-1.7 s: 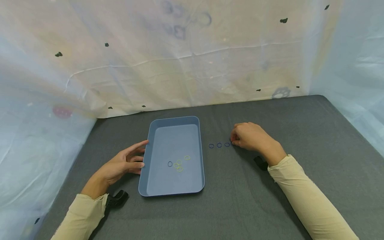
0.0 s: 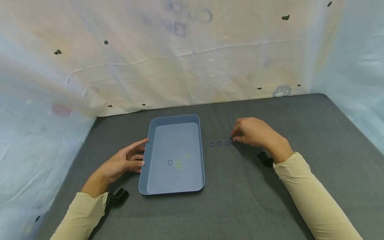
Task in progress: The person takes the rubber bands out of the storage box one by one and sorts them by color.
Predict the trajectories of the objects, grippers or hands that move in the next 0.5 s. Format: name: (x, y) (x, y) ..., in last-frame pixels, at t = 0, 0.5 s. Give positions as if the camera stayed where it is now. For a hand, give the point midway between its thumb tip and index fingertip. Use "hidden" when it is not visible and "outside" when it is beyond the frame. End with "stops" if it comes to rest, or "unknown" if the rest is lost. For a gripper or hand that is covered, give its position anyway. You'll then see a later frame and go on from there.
right hand: (231, 140) (222, 138)

